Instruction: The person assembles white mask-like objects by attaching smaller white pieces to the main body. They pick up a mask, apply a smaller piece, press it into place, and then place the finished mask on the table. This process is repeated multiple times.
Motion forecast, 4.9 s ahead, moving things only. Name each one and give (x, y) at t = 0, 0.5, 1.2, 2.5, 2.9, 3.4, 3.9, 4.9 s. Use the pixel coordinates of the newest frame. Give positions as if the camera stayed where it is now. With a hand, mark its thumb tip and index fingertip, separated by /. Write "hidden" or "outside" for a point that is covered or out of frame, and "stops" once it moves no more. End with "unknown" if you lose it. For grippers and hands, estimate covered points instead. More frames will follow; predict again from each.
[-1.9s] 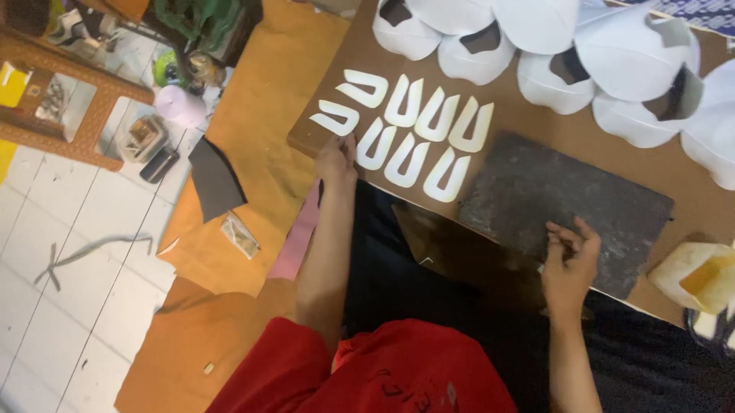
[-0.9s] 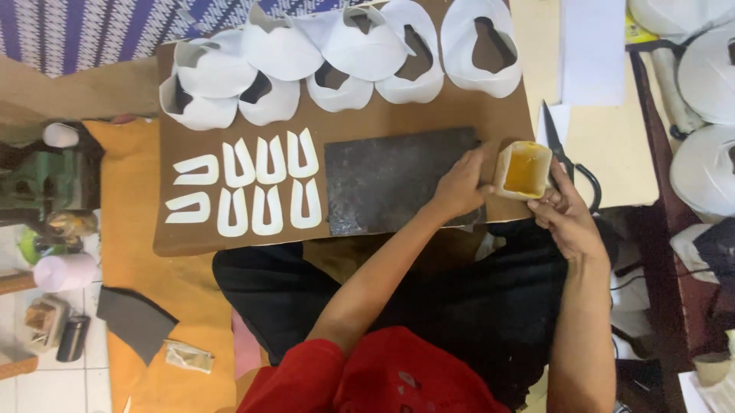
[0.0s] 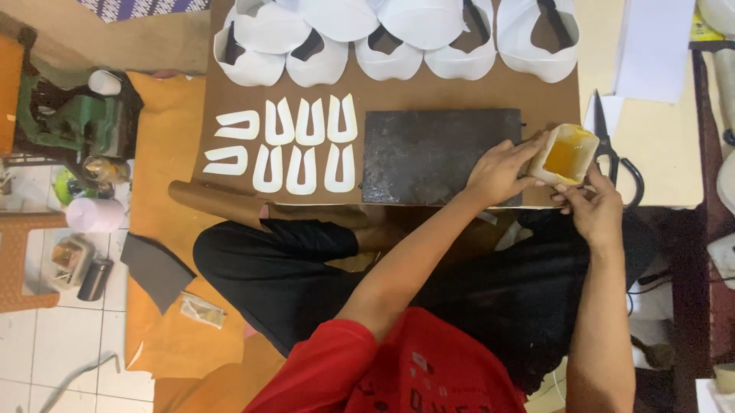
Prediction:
white shoe upper (mask-like body): (421, 21) (421, 21) (421, 21) (421, 21) (421, 21) outside (439, 124) (437, 140)
left hand: (546, 180)/(548, 133) (548, 184)/(542, 129) (365, 198)/(362, 197) (274, 27)/(257, 3) (261, 15)/(259, 3) outside (449, 191)/(440, 190) (338, 130)/(333, 122)
right hand: (558, 183)/(570, 159) (557, 183)/(576, 155) (556, 179)/(580, 153) (581, 184)/(626, 174) (578, 185)/(615, 171) (622, 209)/(649, 206) (552, 205)/(560, 188) (512, 208)/(533, 187)

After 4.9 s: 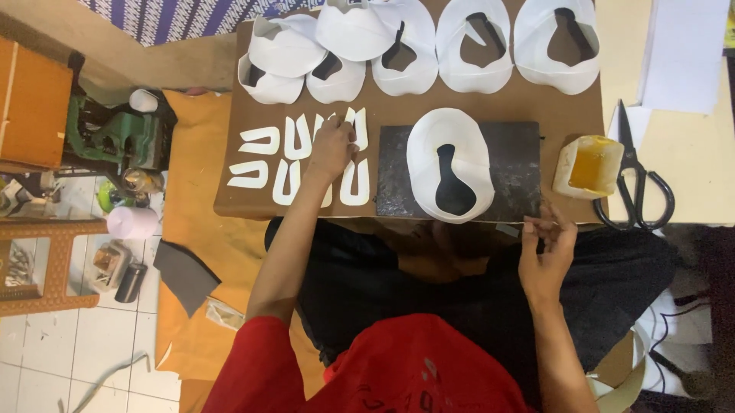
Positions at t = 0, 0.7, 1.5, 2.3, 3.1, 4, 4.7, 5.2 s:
white shoe upper (mask-like body): (449, 163) (449, 163) (453, 160) (485, 163) (492, 190) (493, 201) (488, 203) (472, 232)
small white U-shaped piece: (357, 130) (499, 247) (519, 267) (504, 255) (502, 266) stops
left hand: (355, 147)/(351, 139) (477, 242)/(482, 238) (446, 139)/(408, 117) (467, 161)/(476, 170) (455, 193)/(466, 206) (459, 206)/(473, 218) (460, 208)/(478, 221) (389, 190)/(488, 223)
right hand: (531, 227)/(553, 206) (486, 251)/(512, 215) (530, 264)/(553, 228) (502, 247)/(507, 223) (511, 258)/(535, 237) (510, 259)/(541, 255) (518, 248)/(530, 259) (487, 265)/(542, 237)

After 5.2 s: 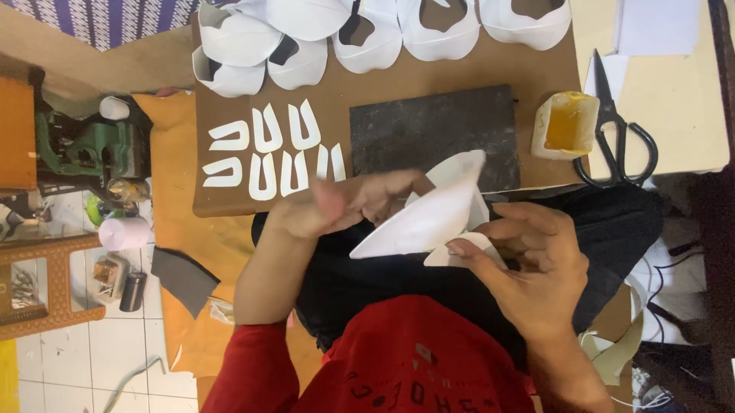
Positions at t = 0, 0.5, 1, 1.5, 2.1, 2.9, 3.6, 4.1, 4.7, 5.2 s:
white shoe upper (mask-like body): (431, 212) (455, 201) (473, 183) (464, 190) (475, 180) (446, 189) (445, 196) (439, 207) (437, 226) (430, 219)
small white U-shaped piece: (462, 250) (478, 242) (494, 245) (519, 242) (507, 251) (487, 233) (470, 236) (461, 241) (464, 256) (446, 268)
left hand: (320, 181)/(443, 202) (450, 247)/(429, 232) (440, 236)/(418, 234) (452, 242)/(443, 231) (451, 234)/(449, 228) (442, 232)/(418, 234) (433, 244)/(430, 230) (432, 248)/(430, 235) (427, 262)/(426, 243) (408, 252)/(410, 235)
right hand: (454, 244)/(506, 209) (464, 248)/(479, 228) (475, 258)/(515, 231) (471, 232)/(521, 234) (470, 242)/(503, 242) (463, 239)/(473, 227) (465, 239)/(464, 231) (476, 244)/(492, 242) (468, 248)/(491, 255) (531, 203)/(550, 179)

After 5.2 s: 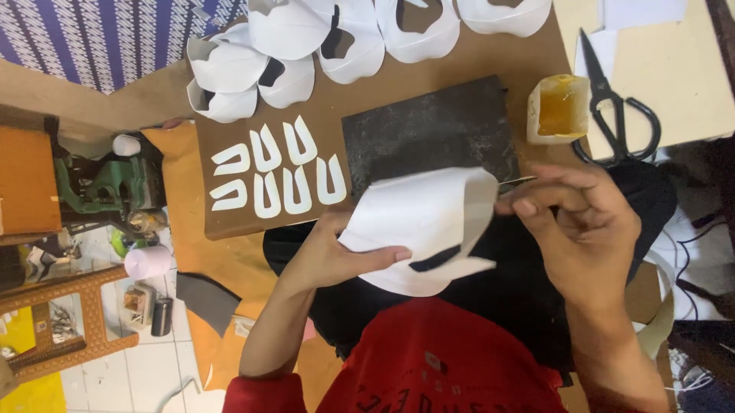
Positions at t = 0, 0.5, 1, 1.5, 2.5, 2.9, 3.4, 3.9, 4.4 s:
white shoe upper (mask-like body): (421, 224) (428, 200) (438, 208) (438, 189) (421, 213) (417, 158) (404, 171) (396, 176) (418, 176)
small white U-shaped piece: (442, 271) (449, 237) (445, 254) (454, 232) (453, 232) (449, 190) (448, 197) (444, 208) (451, 225)
left hand: (403, 259)/(403, 242) (425, 239)/(411, 210) (427, 250)/(423, 209) (433, 219)/(424, 196) (414, 229)/(425, 183) (412, 191)/(400, 152) (413, 193)/(412, 158) (410, 203)/(403, 160) (433, 195)/(419, 180)
right hand: (518, 197)/(534, 171) (432, 248)/(460, 169) (458, 231)/(465, 200) (455, 214)/(476, 185) (462, 271)/(449, 220) (450, 208)/(461, 180) (451, 207)/(446, 198) (439, 221)/(429, 207) (449, 208)/(455, 184)

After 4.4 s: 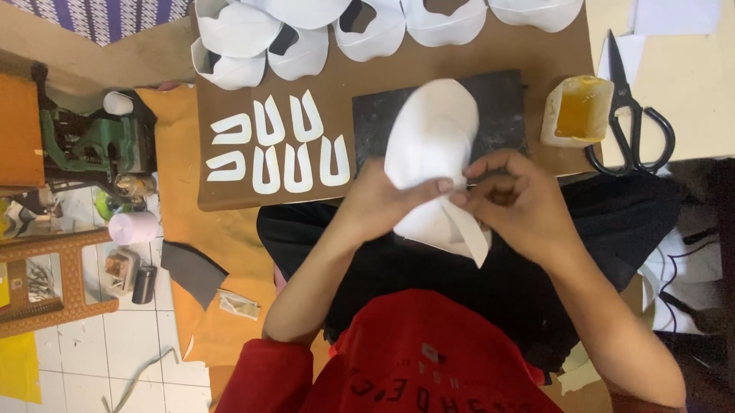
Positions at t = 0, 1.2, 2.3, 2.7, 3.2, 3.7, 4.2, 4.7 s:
white shoe upper (mask-like body): (434, 164) (427, 160) (423, 153) (411, 144) (415, 140) (432, 154) (400, 182) (413, 229)
small white U-shaped piece: (463, 218) (466, 209) (463, 196) (457, 180) (454, 177) (456, 182) (445, 197) (447, 238)
left hand: (451, 185)/(434, 168) (446, 180)/(429, 192) (451, 185)/(429, 151) (451, 174)/(411, 130) (437, 160)/(414, 140) (424, 183)/(427, 207) (421, 211)/(407, 167) (394, 215)/(417, 197)
right hand: (461, 200)/(470, 176) (464, 193)/(468, 182) (472, 196)/(474, 183) (466, 199)/(471, 186) (459, 212)/(464, 177) (447, 172)/(435, 182) (426, 217)/(437, 203) (437, 266)/(452, 239)

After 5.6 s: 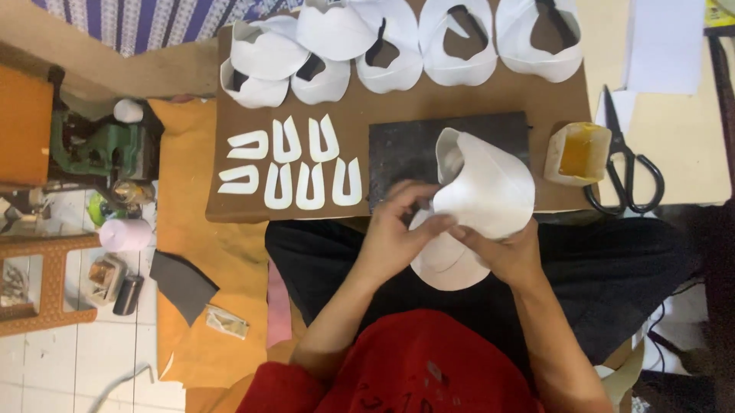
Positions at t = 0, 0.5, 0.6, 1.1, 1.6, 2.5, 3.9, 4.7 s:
white shoe upper (mask-like body): (477, 204) (459, 209) (452, 219) (457, 224) (454, 221) (447, 208) (491, 160) (465, 189)
small white U-shaped piece: (434, 218) (422, 228) (427, 236) (435, 237) (430, 227) (427, 221) (446, 182) (463, 221)
left hand: (456, 224)/(444, 194) (440, 201)/(430, 219) (431, 191)/(424, 214) (447, 203)/(431, 227) (429, 209)/(431, 193) (445, 239)/(432, 229) (434, 201)/(437, 221) (426, 225)/(421, 178)
right hand: (445, 229)/(473, 192) (438, 245)/(458, 210) (437, 245)/(453, 214) (442, 236)/(472, 204) (443, 242)/(466, 201) (440, 226)/(458, 191) (461, 171)/(489, 151) (488, 210)/(479, 171)

